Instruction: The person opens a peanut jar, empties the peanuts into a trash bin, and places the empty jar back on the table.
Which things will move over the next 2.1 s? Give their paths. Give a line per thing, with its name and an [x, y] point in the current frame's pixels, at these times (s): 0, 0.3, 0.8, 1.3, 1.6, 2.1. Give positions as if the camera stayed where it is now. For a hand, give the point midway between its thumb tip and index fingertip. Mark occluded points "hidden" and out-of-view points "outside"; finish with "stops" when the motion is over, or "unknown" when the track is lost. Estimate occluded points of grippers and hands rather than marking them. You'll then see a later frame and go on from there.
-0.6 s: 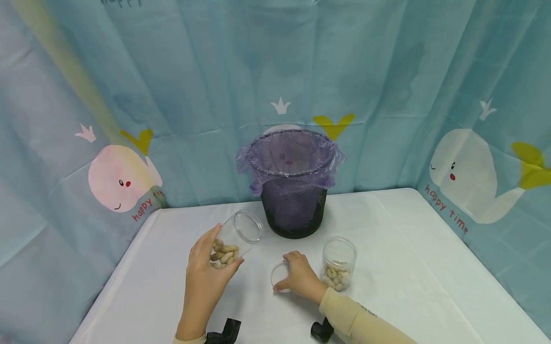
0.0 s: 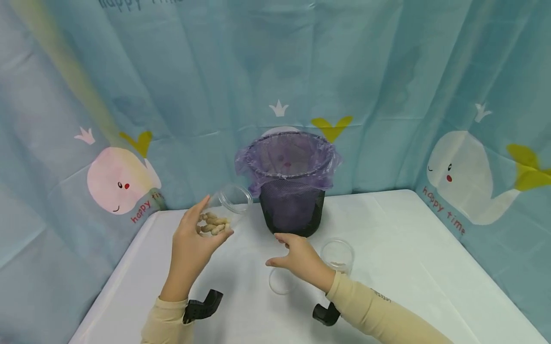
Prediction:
clear plastic peanut jar: [224, 211] [221, 192] [227, 175] [235, 153] [240, 142] [248, 132]
left hand: [213, 215] [212, 195] [217, 176] [224, 154] [230, 143] [239, 131]
right hand: [265, 251] [268, 230] [279, 193] [304, 151] [313, 139] [321, 125]

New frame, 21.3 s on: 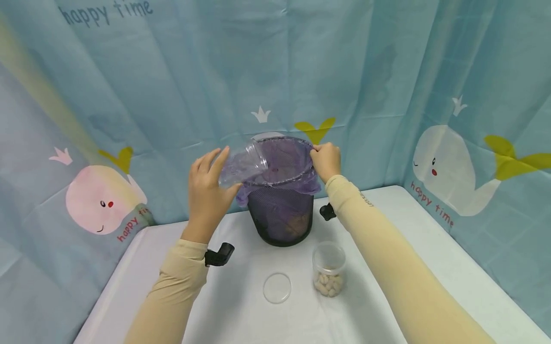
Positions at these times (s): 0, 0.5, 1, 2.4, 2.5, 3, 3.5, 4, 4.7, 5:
clear plastic peanut jar: [242, 165] [230, 178] [223, 190] [209, 242] [208, 244] [214, 253] [221, 260] [227, 265] [230, 269] [229, 271]
left hand: [228, 166] [213, 183] [210, 199] [200, 248] [201, 250] [206, 259] [214, 265] [221, 271] [222, 275] [221, 277]

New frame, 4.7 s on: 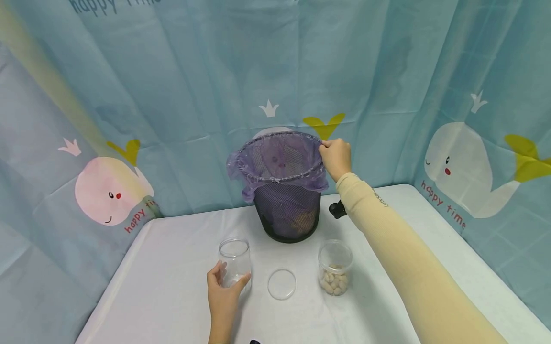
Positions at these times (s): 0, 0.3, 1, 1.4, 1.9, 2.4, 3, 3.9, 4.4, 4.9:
left hand: [228, 270] [226, 273] [225, 281] [226, 282] [222, 291] [217, 313] [238, 313] [264, 311] [288, 290] [308, 279]
right hand: [316, 144] [316, 143] [317, 143] [316, 143] [316, 143] [316, 141] [335, 153] [342, 216] [337, 239] [337, 249]

